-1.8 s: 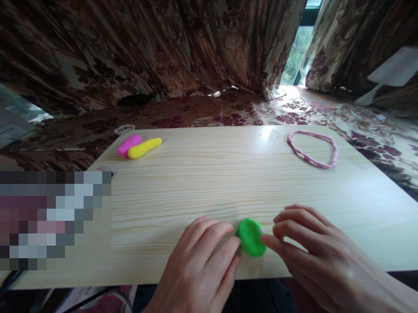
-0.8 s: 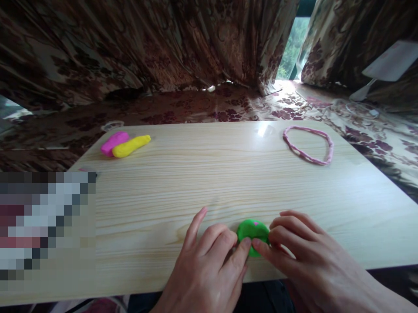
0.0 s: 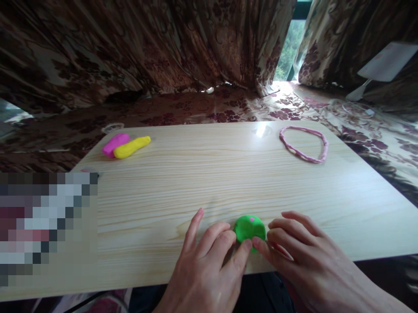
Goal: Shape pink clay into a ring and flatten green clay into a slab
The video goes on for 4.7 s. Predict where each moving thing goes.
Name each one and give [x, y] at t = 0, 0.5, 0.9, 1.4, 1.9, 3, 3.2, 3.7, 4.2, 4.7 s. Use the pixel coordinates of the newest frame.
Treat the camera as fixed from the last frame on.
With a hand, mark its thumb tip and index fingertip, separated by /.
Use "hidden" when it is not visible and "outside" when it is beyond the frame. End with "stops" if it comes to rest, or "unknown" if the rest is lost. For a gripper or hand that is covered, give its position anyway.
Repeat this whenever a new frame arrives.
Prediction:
green clay: [250, 232] [249, 235] [250, 239] [251, 242] [250, 239] [252, 242] [252, 240] [251, 247] [251, 241] [250, 242]
left hand: [238, 260]/[254, 247] [234, 266]/[249, 249] [243, 235]/[248, 229] [238, 234]/[246, 231] [236, 238]/[243, 227] [242, 267]/[254, 242] [243, 266]/[254, 242] [239, 252]/[244, 232] [246, 243]/[245, 237] [243, 238]/[247, 235]
right hand: [272, 261]/[249, 248] [270, 268]/[248, 255] [269, 275]/[246, 255] [273, 261]/[248, 244] [272, 266]/[248, 244] [271, 272]/[249, 248] [271, 273]/[249, 249] [283, 260]/[257, 251] [259, 241]/[254, 229] [258, 242]/[254, 237]

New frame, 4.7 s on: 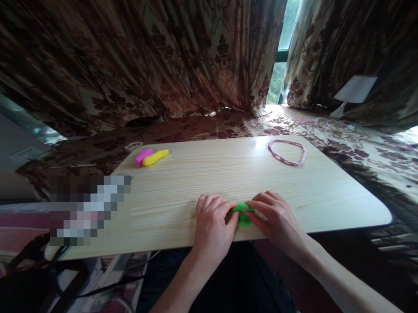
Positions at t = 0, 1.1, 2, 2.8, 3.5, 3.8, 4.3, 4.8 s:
green clay: [242, 214] [240, 205] [241, 212] [240, 223] [242, 223] [243, 225] stops
left hand: [238, 211]/[241, 210] [233, 214]/[232, 200] [239, 209]/[243, 201] [234, 218]/[238, 207] [237, 222]/[240, 211] [241, 224]/[245, 217] [234, 223]/[239, 235] [231, 221]/[234, 240]
right hand: [248, 213]/[245, 212] [254, 209]/[251, 203] [251, 209]/[246, 198] [244, 229]/[237, 208] [245, 223]/[238, 218] [245, 225]/[241, 223] [248, 227]/[243, 227] [253, 226]/[252, 229]

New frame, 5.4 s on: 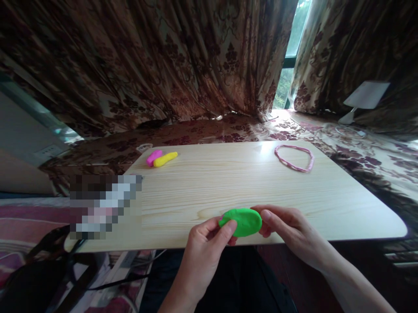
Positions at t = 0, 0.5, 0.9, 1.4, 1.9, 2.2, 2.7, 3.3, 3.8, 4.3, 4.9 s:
green clay: [241, 222] [242, 225] [241, 226] [246, 228] [250, 230] [251, 231] [254, 229] [246, 228] [248, 231] [239, 218] [246, 231]
left hand: [237, 221]/[241, 223] [240, 224]/[245, 222] [234, 224]/[241, 228] [239, 225]/[247, 223] [245, 230]/[250, 229] [242, 231]/[246, 239] [239, 230]/[245, 228] [245, 227]/[248, 233] [245, 230]/[247, 240] [234, 220]/[236, 217] [250, 232]/[253, 227]
right hand: [262, 213]/[252, 221] [258, 229]/[269, 241] [263, 226]/[263, 240] [260, 220]/[250, 217] [251, 230]/[251, 234] [255, 230]/[260, 239] [262, 228]/[263, 234] [252, 228]/[256, 236] [252, 226]/[242, 221] [260, 219]/[251, 213] [254, 220]/[249, 216]

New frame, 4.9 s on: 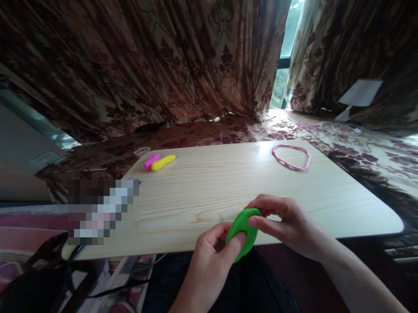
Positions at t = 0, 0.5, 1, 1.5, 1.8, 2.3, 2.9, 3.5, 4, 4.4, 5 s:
green clay: [243, 233] [249, 241] [244, 239] [242, 235] [244, 238] [231, 225] [227, 231] [241, 243] [247, 251] [242, 247] [246, 241]
left hand: [247, 234]/[250, 229] [256, 242]/[258, 252] [252, 238]/[254, 247] [251, 238]/[252, 242] [253, 241]/[254, 249] [235, 228]/[235, 220] [236, 227]/[237, 222] [245, 236]/[248, 221] [249, 242]/[254, 248] [246, 240]/[248, 231] [256, 248]/[252, 267]
right hand: [251, 221]/[246, 218] [253, 218]/[250, 225] [254, 211]/[250, 212] [249, 220]/[251, 227] [250, 212]/[248, 220] [242, 218]/[234, 215] [242, 223]/[235, 227] [247, 228]/[243, 231] [254, 227]/[253, 229] [254, 221]/[254, 227] [257, 220]/[255, 222]

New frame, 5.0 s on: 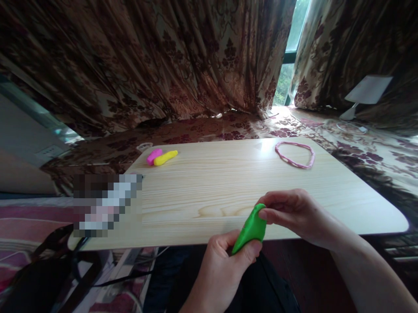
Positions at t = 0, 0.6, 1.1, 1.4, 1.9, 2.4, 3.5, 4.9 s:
green clay: [250, 236] [252, 243] [252, 243] [250, 240] [245, 228] [249, 234] [237, 224] [249, 207]
left hand: [259, 243]/[254, 261] [258, 238]/[262, 255] [257, 239]/[257, 258] [256, 238]/[255, 255] [252, 236]/[255, 237] [256, 238]/[258, 247] [236, 225]/[239, 218] [179, 158]/[180, 161]
right hand: [261, 215]/[258, 218] [250, 222]/[249, 229] [256, 205]/[249, 207] [257, 206]/[255, 211] [255, 219]/[257, 224] [250, 223]/[251, 224] [248, 219]/[243, 211] [253, 204]/[250, 205]

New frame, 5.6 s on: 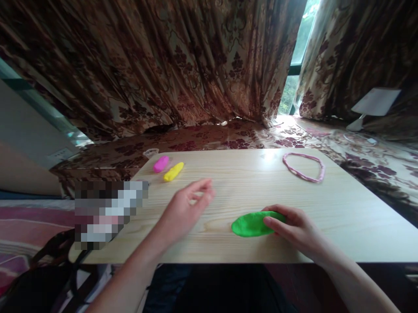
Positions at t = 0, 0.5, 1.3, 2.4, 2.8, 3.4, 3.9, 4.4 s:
green clay: [258, 223] [256, 235] [250, 230] [252, 251] [257, 258] [264, 265] [260, 268] [262, 262]
left hand: [211, 192]/[212, 180] [252, 228]/[256, 224] [243, 231]/[247, 226] [259, 245]/[260, 239] [264, 248]/[267, 258] [271, 258]/[272, 276] [264, 252]/[266, 244] [262, 253]/[267, 248]
right hand: [265, 219]/[261, 219] [263, 229]/[260, 233] [264, 224]/[257, 219] [264, 234]/[260, 233] [259, 239]/[260, 245] [258, 231]/[254, 236] [262, 238]/[253, 235] [262, 227]/[254, 230]

